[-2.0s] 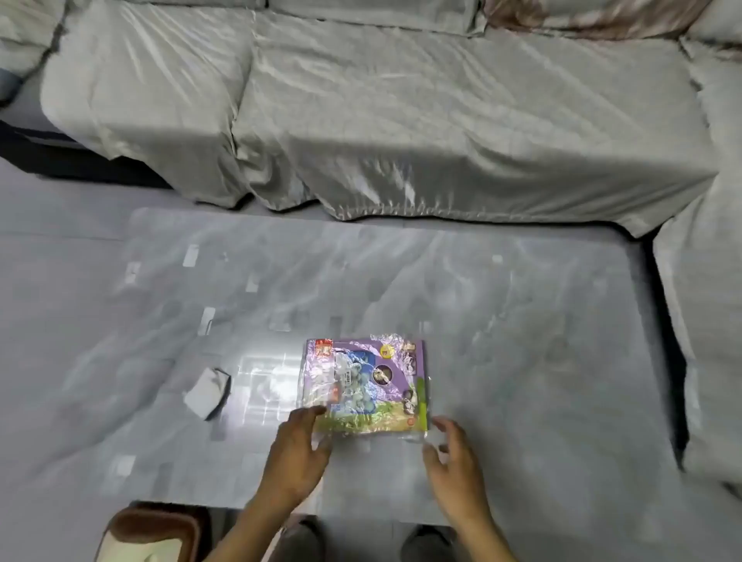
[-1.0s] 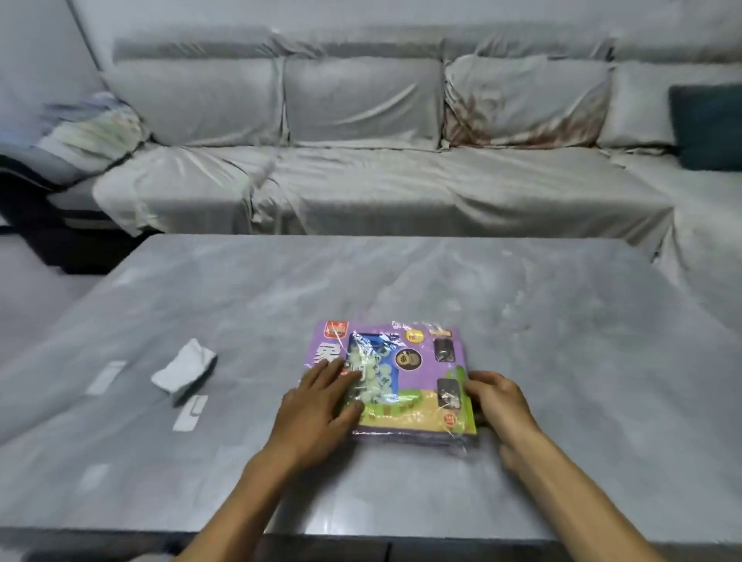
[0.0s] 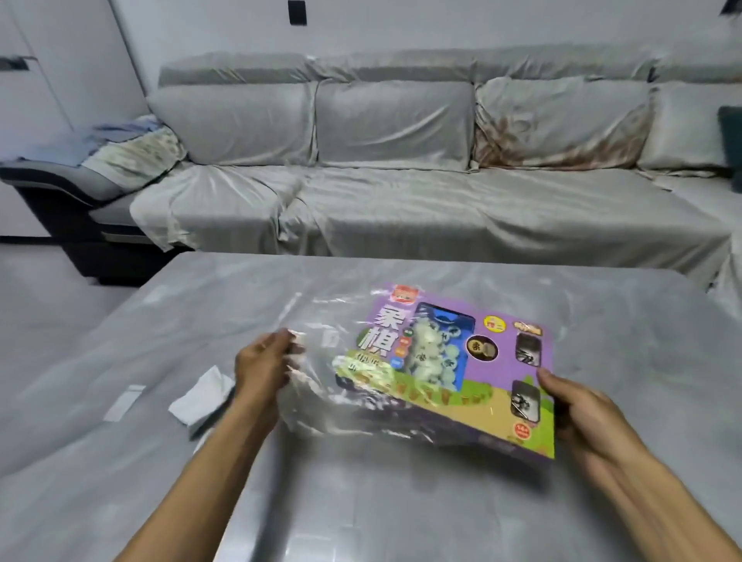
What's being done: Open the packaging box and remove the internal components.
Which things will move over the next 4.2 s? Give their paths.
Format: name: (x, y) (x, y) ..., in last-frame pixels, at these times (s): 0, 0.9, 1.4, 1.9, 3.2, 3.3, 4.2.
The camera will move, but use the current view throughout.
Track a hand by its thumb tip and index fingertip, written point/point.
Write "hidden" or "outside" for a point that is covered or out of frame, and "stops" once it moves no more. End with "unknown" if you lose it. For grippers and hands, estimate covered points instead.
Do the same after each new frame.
clear plastic wrapper: (354, 371) (242, 297) (273, 318) (253, 325) stops
purple xiangqi box: (452, 369) (456, 396) (432, 405) (432, 408) (435, 401) (437, 403) (428, 403)
blue chess piece case: (438, 350) (436, 379) (415, 392) (415, 393) (414, 391) (415, 391) (409, 392)
left hand: (288, 335)/(297, 339) (219, 333)/(209, 321) (263, 350)/(267, 347) (331, 371)/(327, 353) (389, 452)/(386, 394) (399, 450)/(392, 390) (400, 456)/(381, 416)
right hand: (531, 373)/(518, 380) (527, 388)/(516, 394) (506, 407)/(492, 408) (504, 414)/(495, 414) (529, 412)/(491, 385) (513, 407)/(495, 385) (519, 417)/(529, 405)

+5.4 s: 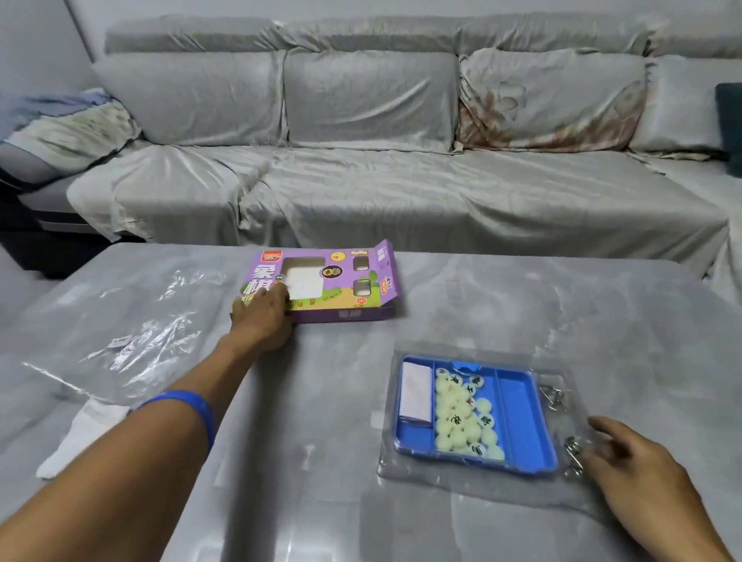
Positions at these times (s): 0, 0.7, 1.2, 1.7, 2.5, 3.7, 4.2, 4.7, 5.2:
clear plastic tray: (487, 426) (410, 436) (385, 451) (385, 449) (380, 459) stops
blue chess piece case: (473, 415) (399, 425) (375, 438) stops
metal wire puzzle: (574, 457) (501, 460) (470, 472) (471, 456) (376, 475) (368, 470) (288, 413) (255, 373) (232, 344)
metal wire puzzle: (552, 397) (479, 402) (459, 418) (459, 418) (459, 418) (396, 417) (286, 407) (254, 374) (230, 349)
chessboard paper: (416, 392) (342, 413) (315, 419) stops
left hand: (288, 316)/(281, 302) (330, 411)/(334, 361) (341, 494)/(333, 443) (345, 487)/(332, 441) (391, 437)/(401, 426) (360, 407)/(400, 425) (298, 382)/(305, 381) (213, 330)/(225, 321) (227, 334)/(227, 315)
right hand: (574, 454)/(577, 426) (511, 455)/(508, 429) (483, 466)/(471, 461) (483, 468)/(470, 472) (512, 402)/(484, 380) (408, 405)/(396, 398) (370, 412)/(366, 421) (354, 438)/(343, 442) (411, 420)/(399, 417)

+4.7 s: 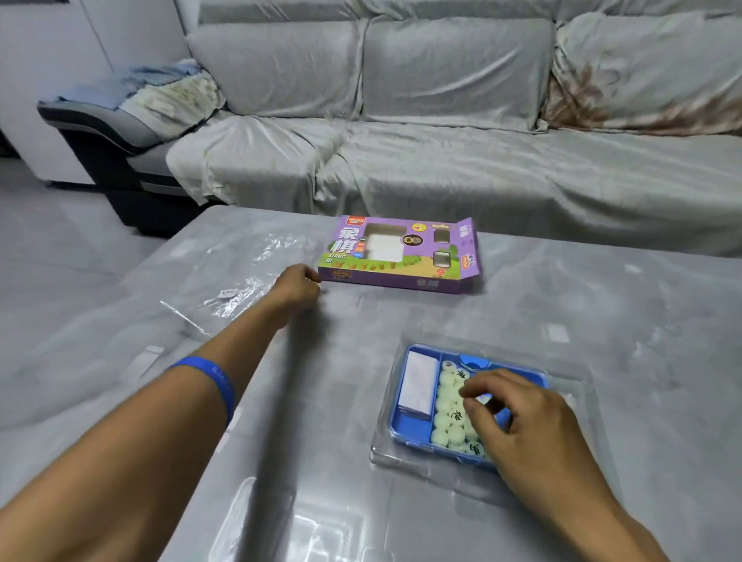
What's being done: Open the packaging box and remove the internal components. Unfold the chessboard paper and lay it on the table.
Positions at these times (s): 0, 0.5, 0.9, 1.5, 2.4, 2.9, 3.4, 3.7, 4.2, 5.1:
clear plastic tray: (487, 417) (487, 417) (498, 435) (500, 444) (520, 449) (532, 454) (499, 438) (488, 433) (502, 421) (549, 268)
blue chess piece case: (466, 406) (466, 406) (474, 414) (481, 424) (727, 444) (700, 452) stops
metal wire puzzle: (357, 333) (329, 305) stops
metal wire puzzle: (359, 331) (332, 306) (314, 291) stops
small printed leaflet: hidden hidden hidden hidden (518, 424) (524, 422) (443, 342) (315, 335) stops
chessboard paper: (419, 382) (419, 382) (419, 382) (427, 397) (734, 385) (701, 395) stops
left hand: (311, 291)/(321, 283) (327, 295)/(326, 277) (441, 447)/(415, 399) (452, 479)/(428, 389) (453, 485)/(419, 402) (499, 397)/(482, 350) (418, 341)/(420, 334) (298, 344)/(296, 339) (393, 349)/(394, 346) (422, 361)/(423, 328)
right hand: (465, 403)/(456, 405) (521, 394)/(510, 390) (526, 412)/(522, 386) (448, 417)/(482, 365) outside (566, 463)/(565, 424) (552, 447)/(547, 420) (546, 429)/(547, 432) (517, 474)/(493, 469) (559, 290)/(552, 291)

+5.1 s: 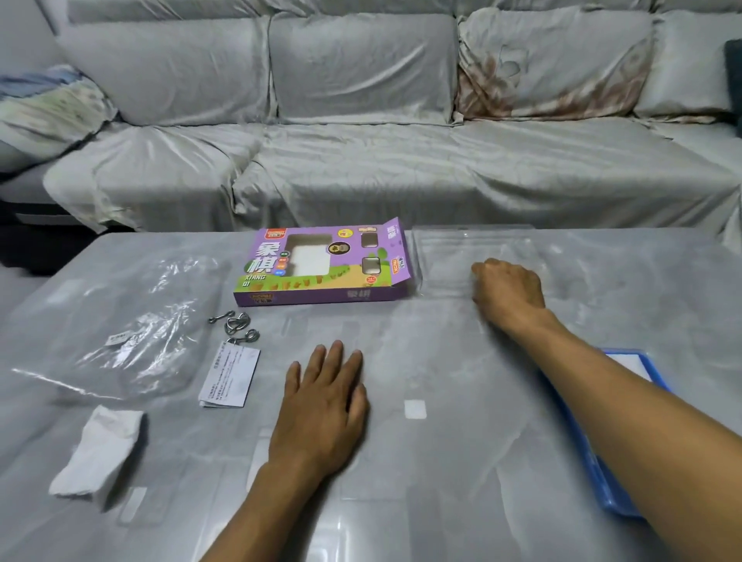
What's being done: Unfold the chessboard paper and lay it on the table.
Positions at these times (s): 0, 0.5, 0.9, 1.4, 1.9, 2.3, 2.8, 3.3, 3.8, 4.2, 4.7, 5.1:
blue chess piece case: (620, 423) (620, 423) (564, 445) (432, 489) (424, 486) (432, 490) (437, 493) (438, 490) (462, 497) outside (500, 504) (677, 465)
chessboard paper: (630, 365) (630, 365) (620, 410) (526, 514) (526, 530) (526, 530) (526, 530) (526, 530) (560, 522) (504, 528) (428, 500) (485, 497)
left hand: (357, 387)/(358, 346) (363, 388)/(360, 349) (408, 452)/(402, 407) outside/(448, 444) outside/(431, 438) outside/(430, 440) outside/(431, 439) (358, 403)/(332, 356) (398, 450)/(393, 416) (477, 478)/(466, 437) (401, 424)/(402, 419) (435, 428)/(442, 430)
right hand: (490, 283)/(483, 285) (517, 322)/(516, 297) (572, 446)/(594, 412) outside outside outside outside outside (537, 498)/(552, 458) (487, 491)/(508, 477) outside (634, 502)/(612, 486)

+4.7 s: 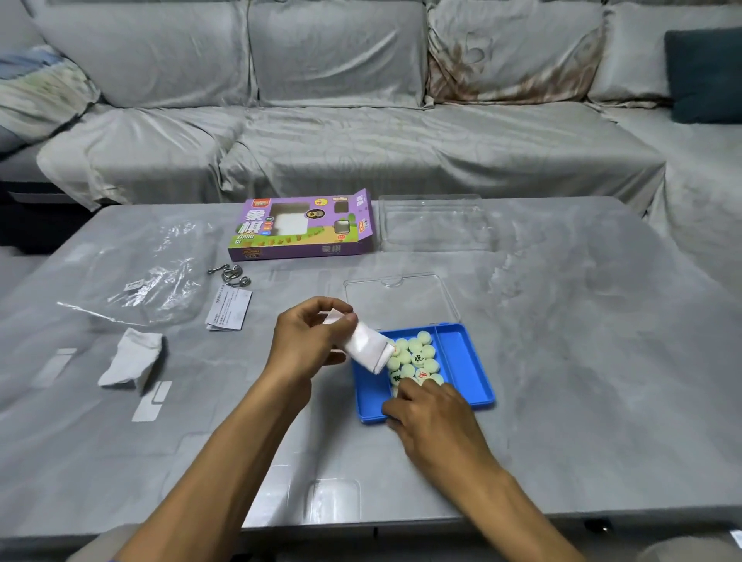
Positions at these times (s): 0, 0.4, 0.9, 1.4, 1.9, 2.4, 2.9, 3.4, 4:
blue chess piece case: (421, 371) (537, 342) (573, 322) (566, 320) stops
chessboard paper: (362, 342) (394, 336) (378, 327) (390, 315) (396, 348) (363, 368) (375, 361) (395, 345) (395, 392)
left hand: (352, 316)/(352, 311) (374, 316)/(379, 317) (361, 344)/(365, 309) (375, 333)/(368, 308) (394, 369)/(377, 370) (344, 311)/(357, 320) (393, 323)/(354, 343) (358, 311)/(368, 320) (364, 329)/(355, 299)
right hand: (392, 440)/(393, 431) (515, 372)/(504, 366) (550, 338)/(532, 318) (400, 299)/(396, 306) (424, 279)/(398, 302) (379, 348)/(390, 335) (378, 311)/(391, 344) (434, 305)/(431, 307) (404, 338)/(410, 357)

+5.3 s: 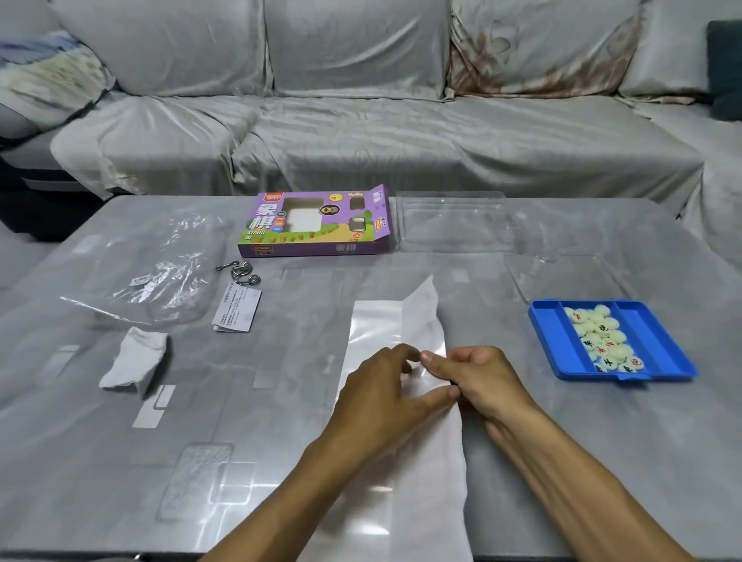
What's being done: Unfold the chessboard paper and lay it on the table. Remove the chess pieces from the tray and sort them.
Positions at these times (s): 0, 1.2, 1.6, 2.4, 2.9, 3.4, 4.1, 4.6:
blue chess piece case: (609, 338) (609, 338) (609, 338) (609, 338) (609, 338) (609, 338) (609, 338) (622, 330)
chessboard paper: (400, 423) (403, 400) (394, 398) (348, 358) (344, 357) (343, 357) (355, 362) (355, 362)
left hand: (461, 387)/(430, 359) (357, 347)/(353, 357) (293, 361)/(280, 339) (344, 379)/(337, 326) (341, 378)/(330, 324) (341, 381)/(331, 327) (459, 449)/(450, 369) (458, 448)/(451, 377)
right hand: (418, 354)/(425, 372) (460, 334)/(464, 366) (502, 342)/(510, 369) (375, 408)/(374, 355) (340, 338)/(343, 307) (345, 365)/(337, 323) (561, 330)/(559, 318) (558, 351)/(575, 357)

